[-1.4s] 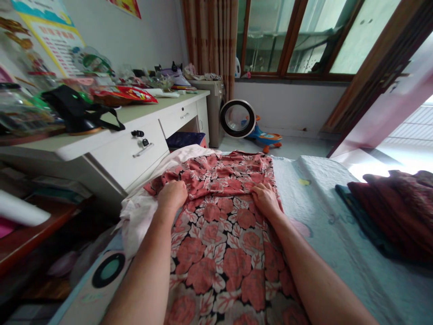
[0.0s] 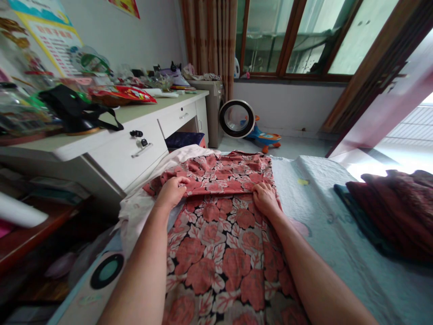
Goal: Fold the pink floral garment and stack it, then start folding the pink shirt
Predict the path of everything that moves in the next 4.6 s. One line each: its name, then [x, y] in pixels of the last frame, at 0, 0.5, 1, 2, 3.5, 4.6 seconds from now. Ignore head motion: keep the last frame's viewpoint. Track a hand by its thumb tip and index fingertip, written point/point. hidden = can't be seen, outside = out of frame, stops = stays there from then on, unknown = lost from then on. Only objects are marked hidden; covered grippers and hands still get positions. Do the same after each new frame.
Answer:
left hand: [184, 189]/[189, 184] [208, 192]/[210, 191] [196, 188]/[197, 187] [203, 198]/[200, 190] [228, 188]/[231, 187] [227, 169]/[224, 168]
right hand: [255, 192]/[252, 193] [261, 187]/[256, 185] [268, 190]/[261, 187] [270, 191]/[270, 187] [265, 175]/[260, 175] [264, 176]/[260, 173]

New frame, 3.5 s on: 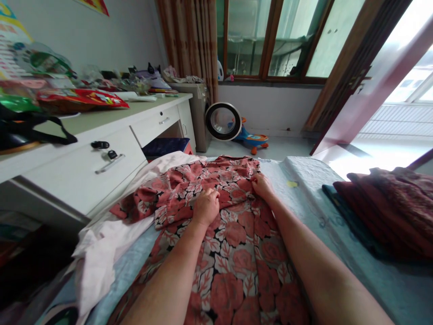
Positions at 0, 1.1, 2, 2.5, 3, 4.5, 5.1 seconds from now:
pink floral garment: [211, 226] [216, 220] stops
left hand: [215, 198]/[219, 197] [214, 176]/[211, 176] [215, 177]/[215, 181] [214, 178]/[214, 180] [212, 177]/[213, 179] [237, 187]/[235, 178] [237, 187]/[232, 177]
right hand: [254, 181]/[249, 180] [253, 181]/[250, 178] [248, 170]/[244, 167] [242, 173]/[243, 166] [246, 172]/[243, 170] [241, 174]/[241, 169] [237, 176]/[233, 172]

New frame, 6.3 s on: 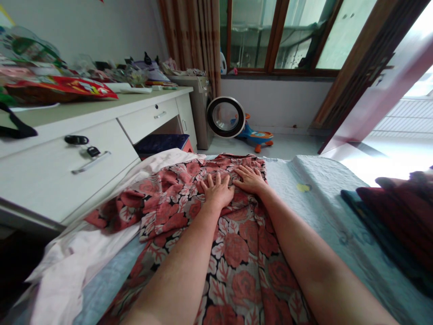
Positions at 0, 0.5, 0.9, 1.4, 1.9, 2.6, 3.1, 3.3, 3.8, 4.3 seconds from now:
left hand: [233, 186]/[227, 176] [233, 183]/[232, 176] [232, 185]/[228, 175] [226, 183]/[214, 175] [227, 181]/[229, 172] [227, 183]/[221, 175] [227, 183]/[222, 173] [231, 184]/[230, 176] stops
right hand: [233, 181]/[234, 169] [233, 178]/[227, 174] [232, 180]/[230, 172] [234, 178]/[237, 170] [235, 180]/[233, 169] [233, 181]/[232, 171] [234, 179]/[235, 167] [233, 182]/[227, 174] [233, 179]/[234, 170] [247, 170]/[247, 167]

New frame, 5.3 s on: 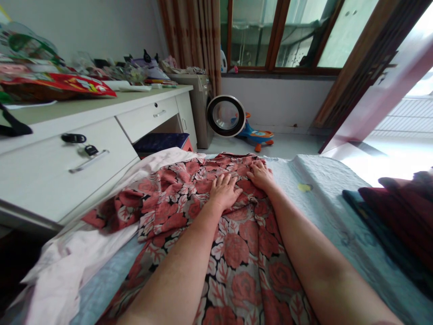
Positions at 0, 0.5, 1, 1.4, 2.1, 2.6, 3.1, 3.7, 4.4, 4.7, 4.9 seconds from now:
pink floral garment: [212, 225] [213, 224] [212, 225] [211, 226] [210, 227] [209, 228] [208, 233] [210, 237] [208, 249] [207, 251] [203, 248]
left hand: [241, 189]/[236, 178] [242, 190]/[236, 177] [249, 188]/[247, 179] [258, 202]/[254, 188] [261, 207]/[260, 197] [260, 206]/[259, 196] [263, 205]/[265, 201] [273, 214]/[275, 209] [279, 222]/[279, 220] [279, 250]/[283, 245] [284, 259]/[284, 241]
right hand: [247, 172]/[249, 166] [247, 172]/[252, 163] [253, 168]/[255, 164] [263, 166]/[263, 167] [259, 185]/[256, 179] [262, 187]/[258, 177] [272, 229]/[263, 209] [282, 272]/[269, 244] outside outside/[288, 309] [303, 323]/[279, 286]

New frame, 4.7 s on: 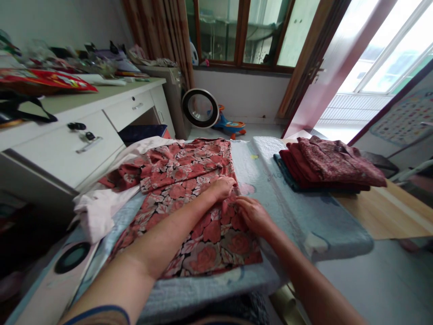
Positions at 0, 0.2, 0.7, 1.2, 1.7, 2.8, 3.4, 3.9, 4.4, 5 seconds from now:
left hand: [233, 188]/[236, 187] [235, 191]/[237, 184] [236, 195]/[237, 185] [236, 195]/[238, 188] [253, 254]/[258, 242] [254, 258]/[260, 245] [253, 260]/[259, 253] [252, 260]/[259, 254] [251, 261]/[255, 256] [248, 257]/[254, 231]
right hand: [241, 209]/[232, 205] [239, 210]/[231, 202] [247, 238]/[238, 223] [256, 258]/[243, 240] [254, 216]/[243, 212] [238, 205]/[234, 193] [241, 212]/[236, 199] [237, 199]/[234, 188] [244, 225]/[238, 210] [257, 259]/[247, 239]

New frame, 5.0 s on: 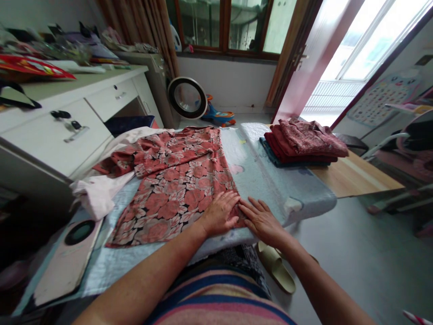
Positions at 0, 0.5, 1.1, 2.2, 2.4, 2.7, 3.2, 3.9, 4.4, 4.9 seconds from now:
left hand: [237, 219]/[242, 199] [233, 191]/[239, 185] [234, 194]/[238, 189] [236, 200]/[235, 187] [236, 200]/[237, 188] [236, 197]/[236, 188] [230, 173]/[231, 175] [230, 175]/[228, 164] [231, 176]/[227, 166] [230, 170]/[226, 166]
right hand: [245, 221]/[237, 207] [241, 204]/[233, 198] [251, 233]/[241, 222] [223, 163]/[222, 158] [223, 161]/[223, 156] [223, 166]/[220, 158] [224, 161]/[219, 156] [220, 151]/[216, 147] [216, 148]/[214, 143] [216, 141]/[213, 138]

